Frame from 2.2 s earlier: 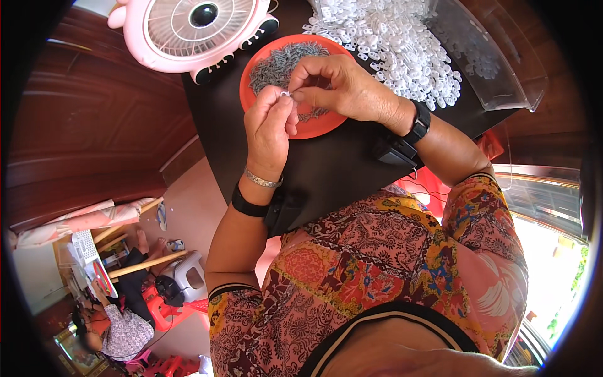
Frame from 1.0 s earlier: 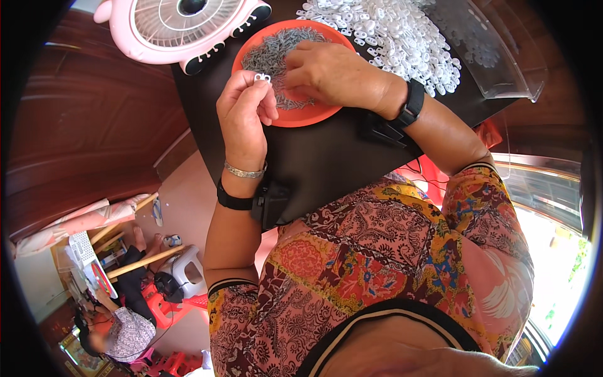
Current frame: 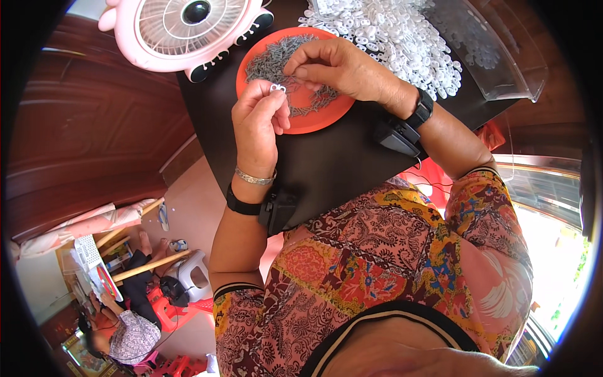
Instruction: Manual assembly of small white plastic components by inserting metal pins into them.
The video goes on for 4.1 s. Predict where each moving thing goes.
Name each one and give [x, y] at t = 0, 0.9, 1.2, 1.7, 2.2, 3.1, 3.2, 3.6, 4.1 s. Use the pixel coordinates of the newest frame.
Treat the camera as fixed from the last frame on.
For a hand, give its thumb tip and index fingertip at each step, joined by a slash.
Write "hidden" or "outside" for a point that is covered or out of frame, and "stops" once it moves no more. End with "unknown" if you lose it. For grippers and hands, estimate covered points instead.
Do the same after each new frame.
small white plastic piece: [278, 89] [289, 94] [291, 94] [285, 94] [282, 92] [275, 91] [276, 92] [280, 90] [285, 92]
thin metal pin: [286, 78] [289, 88] [289, 91] [287, 87] [283, 86] [277, 86] [277, 86] [282, 83] [286, 86]
small white plastic piece: hidden hidden hidden hidden hidden [282, 96] [282, 96] [291, 68] [289, 78]
left hand: [279, 92]/[281, 100] [286, 93]/[293, 102] [292, 95]/[296, 106] [285, 93]/[290, 103] [276, 91]/[282, 103] [268, 93]/[280, 99] [266, 94]/[280, 100] [275, 91]/[283, 101] [282, 93]/[286, 105]
right hand: [297, 75]/[291, 76] [289, 83]/[297, 90] [291, 89]/[299, 91] [294, 68]/[303, 63] [362, 33]/[361, 32] [293, 92]/[287, 88] [292, 92]/[285, 90] [297, 70]/[289, 68] [296, 77]/[289, 73]

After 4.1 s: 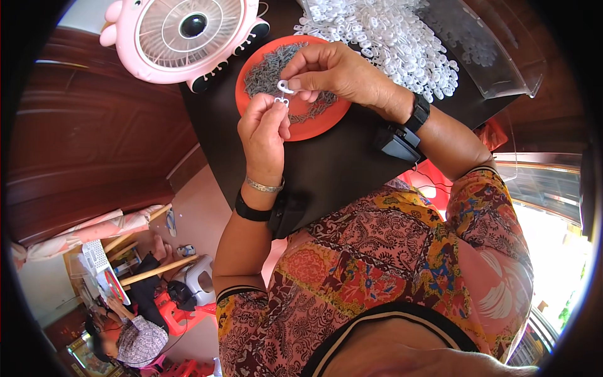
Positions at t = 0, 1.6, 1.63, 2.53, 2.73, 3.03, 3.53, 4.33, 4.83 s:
small white plastic piece: [285, 87] [289, 100] [289, 101] hidden hidden hidden hidden hidden hidden
small white plastic piece: hidden hidden hidden hidden hidden hidden hidden [277, 100] [258, 96]
left hand: [279, 102]/[283, 114] [273, 98]/[289, 107] [273, 99]/[289, 107] [275, 102]/[294, 107] [275, 103]/[290, 108] [282, 101]/[298, 106] [283, 99]/[299, 104] [265, 99]/[280, 99] [253, 96]/[266, 102]
right hand: [291, 86]/[285, 82] [288, 117]/[277, 99] [288, 116]/[278, 99] unknown

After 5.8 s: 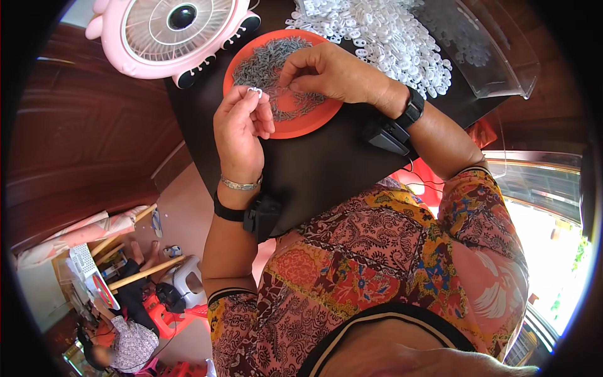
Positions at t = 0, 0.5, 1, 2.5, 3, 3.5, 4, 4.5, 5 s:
small white plastic piece: [255, 91] [256, 91] hidden hidden [270, 94] [276, 95] [279, 97] stops
right hand: [295, 89]/[286, 84] [295, 77]/[285, 73] [288, 80]/[290, 76] [287, 79]/[282, 77] [289, 85]/[281, 86] [287, 82]/[281, 80] [287, 86]/[279, 82] [289, 96]/[283, 94] [292, 76]/[284, 72]

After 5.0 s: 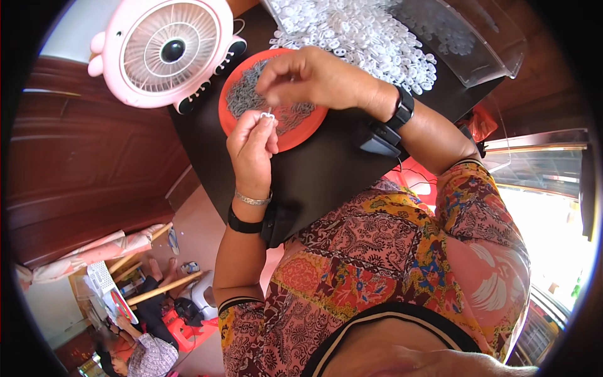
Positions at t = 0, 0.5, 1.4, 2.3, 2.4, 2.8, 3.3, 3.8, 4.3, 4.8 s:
small white plastic piece: [268, 116] [267, 115] [268, 115] [271, 117] [265, 116] [254, 112] [255, 113] [250, 112] [255, 114] [260, 113]
thin metal pin: [269, 110] [269, 109] [269, 109] [274, 111] [267, 110] [254, 106] [256, 107] [250, 106] [255, 107] [261, 108]
small white plastic piece: hidden hidden hidden [279, 117] [274, 115] [265, 111] [267, 114] [263, 103] [264, 105] [265, 98]
left hand: [267, 116]/[275, 125] [266, 116]/[273, 124] [264, 117]/[276, 124] [270, 120]/[281, 121] [260, 118]/[276, 121] [246, 116]/[261, 118] [249, 115]/[263, 117] [245, 113]/[258, 117] [252, 114]/[267, 118] [259, 116]/[264, 127]
right hand: [274, 94]/[267, 92] [317, 43]/[313, 41] [319, 41]/[319, 38] [279, 98]/[272, 97] [281, 92]/[272, 88] [275, 119]/[264, 108] [274, 112]/[264, 106] [271, 105]/[263, 100] [270, 104]/[261, 98] [270, 95]/[263, 93]

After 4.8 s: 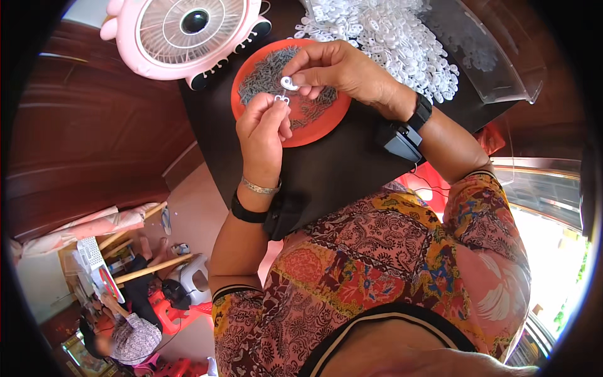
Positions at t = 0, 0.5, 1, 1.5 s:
right hand: [296, 81]/[287, 78] [296, 84]/[288, 82] [293, 95]/[287, 92] [292, 108]/[282, 94]

